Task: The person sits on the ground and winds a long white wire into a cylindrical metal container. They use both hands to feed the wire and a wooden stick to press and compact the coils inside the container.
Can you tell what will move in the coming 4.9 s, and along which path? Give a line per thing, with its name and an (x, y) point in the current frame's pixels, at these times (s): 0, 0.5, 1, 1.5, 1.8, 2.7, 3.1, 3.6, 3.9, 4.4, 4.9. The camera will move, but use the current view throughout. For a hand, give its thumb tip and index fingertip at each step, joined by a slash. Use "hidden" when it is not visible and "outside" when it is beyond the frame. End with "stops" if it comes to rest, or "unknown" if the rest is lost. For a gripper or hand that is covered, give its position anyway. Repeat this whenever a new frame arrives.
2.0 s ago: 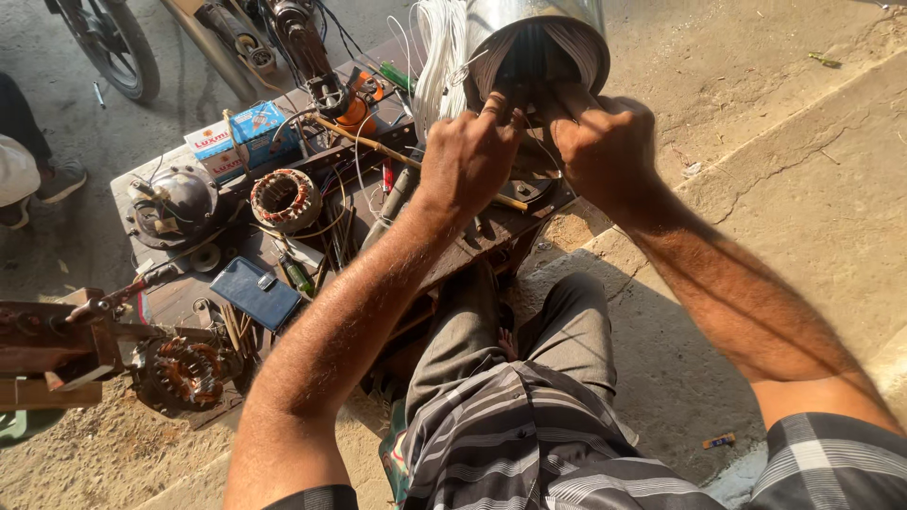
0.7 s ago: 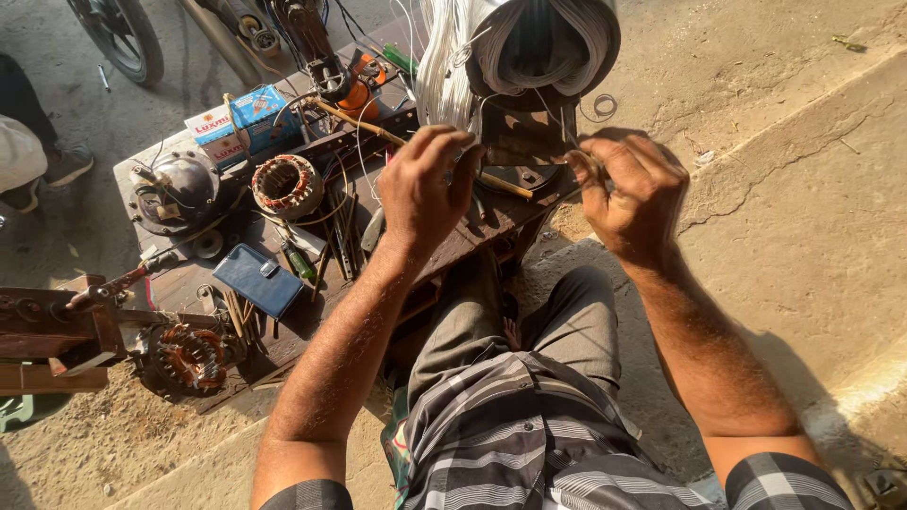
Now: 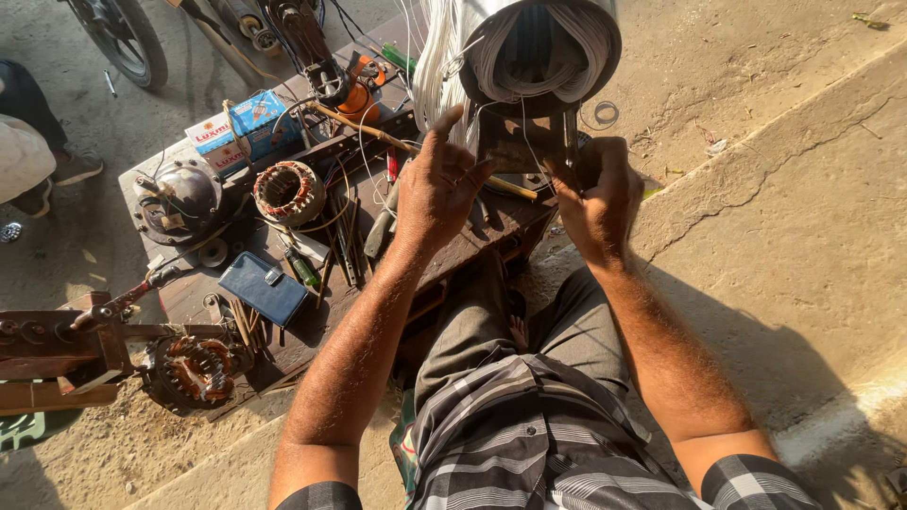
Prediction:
cylindrical metal motor housing: (541, 42) (541, 42) (558, 12) (499, 43) (531, 47) (524, 41) (519, 26) (517, 44) (517, 44) (517, 44) (514, 12)
long yellow bamboo stick: (414, 150) (414, 150) (414, 150) (414, 150) (414, 150) (414, 150) (414, 150) (480, 218) (526, 300) (752, 368) (820, 189)
bundle of white wire loops: (442, 68) (442, 68) (509, 132) (555, 116) (606, 112) (614, 105) stops
dark metal swivel stand: (527, 137) (527, 137) (543, 61) (446, 100) (523, 127) stops
left hand: (490, 169)/(458, 112) (518, 215)/(509, 160) (388, 126)/(353, 86) (477, 176)/(465, 161) (570, 217)/(570, 186) (532, 111)/(540, 80) (504, 92)/(518, 53) (459, 211)/(439, 166) (453, 207)/(443, 177) (512, 198)/(507, 157) (514, 120)/(518, 61)
right hand: (554, 158)/(579, 157) (567, 154)/(574, 157) (773, 20)/(814, 3) (720, 203)/(727, 198) (592, 239)/(595, 239) (503, 221)/(512, 223) (502, 206)/(500, 193) (566, 249)/(566, 255) (668, 350)/(683, 319) (723, 352)/(645, 329) (873, 192)/(770, 160)

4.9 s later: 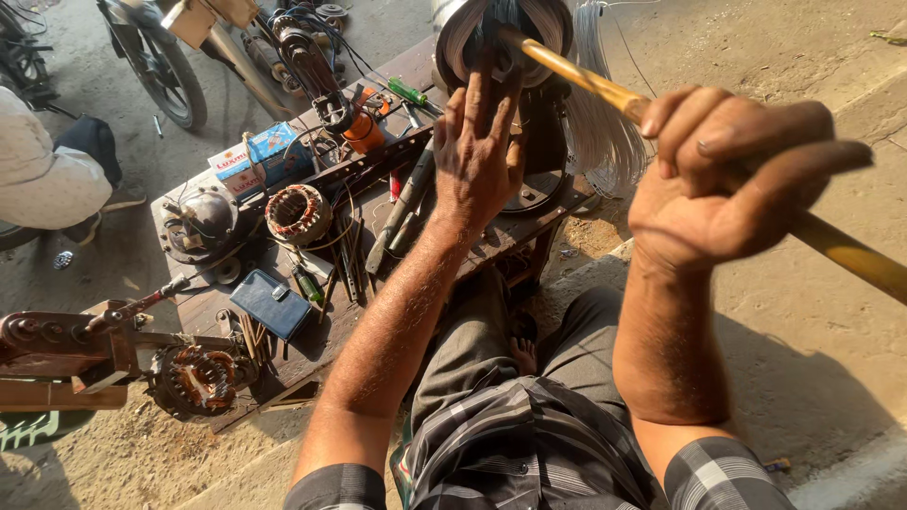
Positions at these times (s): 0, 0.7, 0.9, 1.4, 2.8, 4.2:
cylindrical metal motor housing: (502, 37) (500, 27) (500, 34) (500, 30) (495, 17) (475, 26)
long yellow bamboo stick: (709, 170) (776, 157) (777, 176) (728, 172) (741, 227) (691, 137)
left hand: (510, 136)/(507, 81) (496, 144)/(515, 101) (498, 147)/(514, 104) (498, 146)/(509, 126) (503, 131)/(502, 114) (507, 128)/(506, 98)
right hand: (831, 185)/(731, 158) (764, 102)/(688, 106) (749, 117)/(678, 113) (654, 73)/(598, 85) (665, 136)/(608, 166) (631, 42)/(581, 97)

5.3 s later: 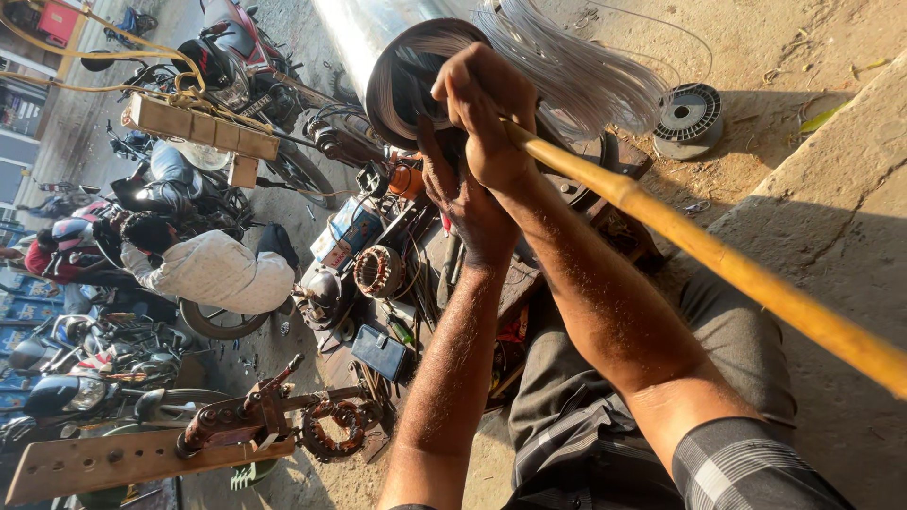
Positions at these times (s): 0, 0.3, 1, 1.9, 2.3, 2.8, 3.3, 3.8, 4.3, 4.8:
cylindrical metal motor housing: (404, 50) (388, 62) (402, 62) (414, 57) (405, 64) (409, 64) (402, 62) (402, 67) (388, 72) (393, 70)
long yellow bamboo stick: (659, 220) (654, 68) (681, 233) (651, 288) (647, 226) (669, 255) (644, 250) (668, 219) (703, 160) (671, 251)
left hand: (512, 153)/(469, 129) (507, 155)/(471, 134) (499, 163)/(473, 144) (430, 118)/(351, 113) (421, 130)/(355, 107) (427, 129)/(363, 108) (425, 131)/(363, 109) (408, 128)/(357, 109) (388, 135)/(344, 116) (399, 138)/(351, 119)
right hand: (456, 67)/(447, 93) (463, 19)/(446, 65) (512, 83)/(516, 60) (468, 136)/(464, 128) (468, 93)/(473, 70) (563, 129)/(574, 80) (473, 113)/(470, 58) (469, 69)/(447, 69) (515, 85)/(486, 88) (497, 123)/(480, 102)

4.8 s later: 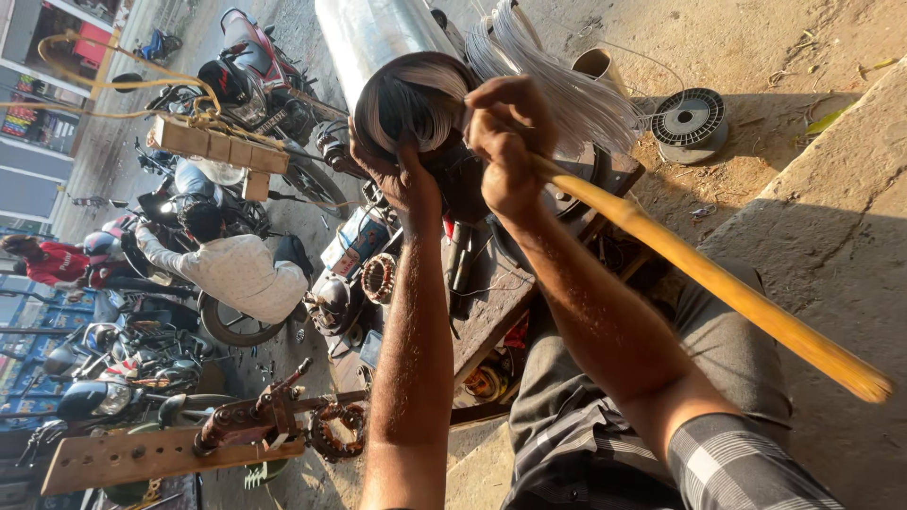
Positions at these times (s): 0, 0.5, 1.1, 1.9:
long yellow bamboo stick: (666, 245) (667, 201) (687, 298) (635, 245)
right hand: (491, 120)/(474, 100) (446, 84)/(426, 92) (551, 187)/(542, 177) (474, 114)/(462, 94)

